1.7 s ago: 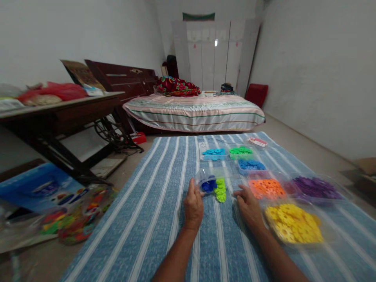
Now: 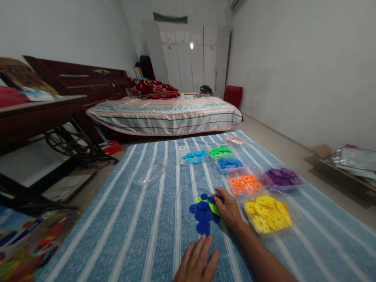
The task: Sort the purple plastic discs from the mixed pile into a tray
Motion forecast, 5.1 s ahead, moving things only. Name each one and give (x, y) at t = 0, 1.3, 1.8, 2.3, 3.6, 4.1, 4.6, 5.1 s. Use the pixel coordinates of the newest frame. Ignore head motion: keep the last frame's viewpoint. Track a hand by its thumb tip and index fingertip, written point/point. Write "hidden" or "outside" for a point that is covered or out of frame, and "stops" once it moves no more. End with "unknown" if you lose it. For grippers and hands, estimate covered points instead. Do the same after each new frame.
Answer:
large clear plastic tray: (271, 215) (265, 223) (187, 233) (185, 199) (279, 229) stops
clear plastic tray: (245, 184) (245, 184) (245, 184) (245, 184) (245, 184) (236, 187) (175, 208) (191, 195)
pile of plastic discs: (205, 211) (212, 214) (191, 214) stops
yellow plastic discs: (267, 214) (264, 221) (190, 230) (192, 211) stops
orange plastic discs: (244, 184) (244, 184) (244, 184) (244, 184) (244, 184) (234, 189) (171, 213) (179, 218)
right hand: (216, 197)/(213, 191) (283, 243)/(279, 234) (205, 221)/(208, 227) (201, 189)/(204, 193) (287, 233)/(278, 216) (246, 196)/(245, 201) (189, 203)/(190, 201) (207, 189)/(207, 188)

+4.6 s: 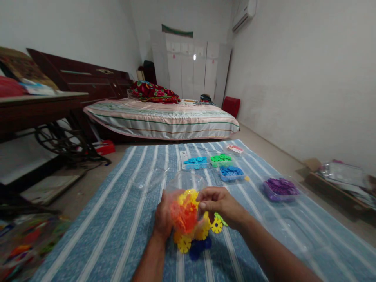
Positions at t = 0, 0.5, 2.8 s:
clear plastic tray: (185, 211) (200, 198) (242, 205)
small clear plastic tray: (231, 173) (231, 173) (217, 166)
orange plastic discs: (183, 215) (193, 220) (193, 220)
right hand: (200, 207)/(199, 205) (217, 193)/(216, 193) (225, 170)/(226, 172)

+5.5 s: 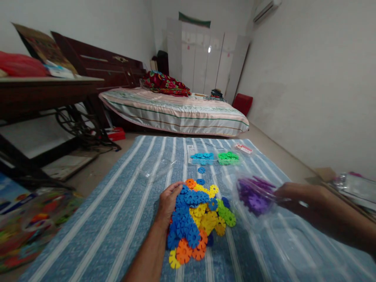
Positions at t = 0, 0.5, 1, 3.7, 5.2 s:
deep clear plastic tray: (256, 197) (183, 207) (203, 189) (307, 194) (307, 194)
clear rectangular plastic tray: (229, 158) (229, 158) (229, 158) (188, 191) (239, 195)
purple plastic discs: (256, 195) (184, 203) (179, 258) stops
green plastic discs: (229, 157) (229, 157) (229, 157) (182, 210) (179, 225)
right hand: (278, 204)/(273, 205) (200, 189)/(200, 193) (223, 181)/(218, 180) (203, 179)/(203, 186) (209, 161)/(211, 164)

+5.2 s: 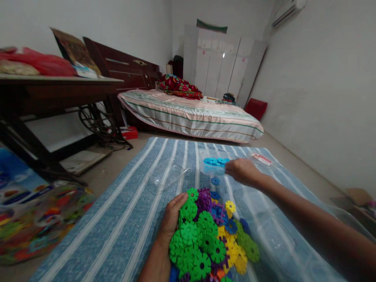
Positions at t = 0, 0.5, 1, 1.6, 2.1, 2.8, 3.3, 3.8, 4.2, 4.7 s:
clear rectangular plastic tray: (216, 164) (191, 210) (224, 154) (242, 173) hidden hidden hidden hidden hidden hidden
pile of plastic discs: (209, 237) (209, 237) (209, 237) (209, 237) (202, 261) (200, 262) (201, 267) (198, 260) (202, 261) (202, 268)
light blue plastic discs: (216, 162) (187, 226) (200, 226) (200, 226) (200, 240) hidden hidden hidden hidden hidden
right hand: (228, 172)/(230, 176) (208, 222)/(211, 228) (224, 165)/(225, 171) (214, 199)/(218, 186) (209, 245)/(222, 208) (212, 220)/(220, 194) (214, 222)/(215, 201) (232, 257)/(239, 230) (211, 231)/(216, 212) (203, 231)/(206, 200)

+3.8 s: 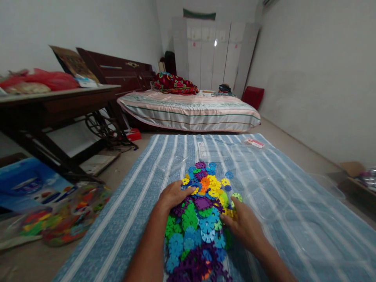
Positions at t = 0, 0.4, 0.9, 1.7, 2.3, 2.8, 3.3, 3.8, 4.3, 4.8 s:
left hand: (195, 189)/(187, 187) (208, 184)/(204, 184) (202, 181)/(201, 175) unknown
right hand: (224, 215)/(230, 198) (206, 198)/(212, 187) (199, 197)/(200, 176) (205, 180)/(209, 176) (203, 186)/(201, 185) (197, 198)/(194, 189) (243, 227)/(244, 215) (218, 208)/(223, 196) (204, 193)/(213, 178) (208, 178)/(205, 175)

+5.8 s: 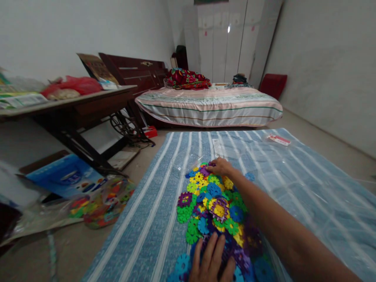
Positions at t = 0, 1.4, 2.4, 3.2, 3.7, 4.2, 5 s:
pile of plastic discs: (216, 213) (221, 215) (226, 213) (225, 213) (225, 216) (222, 214) (221, 199)
right hand: (206, 168)/(211, 166) (260, 281)/(258, 240) (245, 261)/(246, 229) (238, 222)/(241, 195) (230, 191)/(233, 171) (234, 192)/(235, 185) (236, 254)/(235, 224)

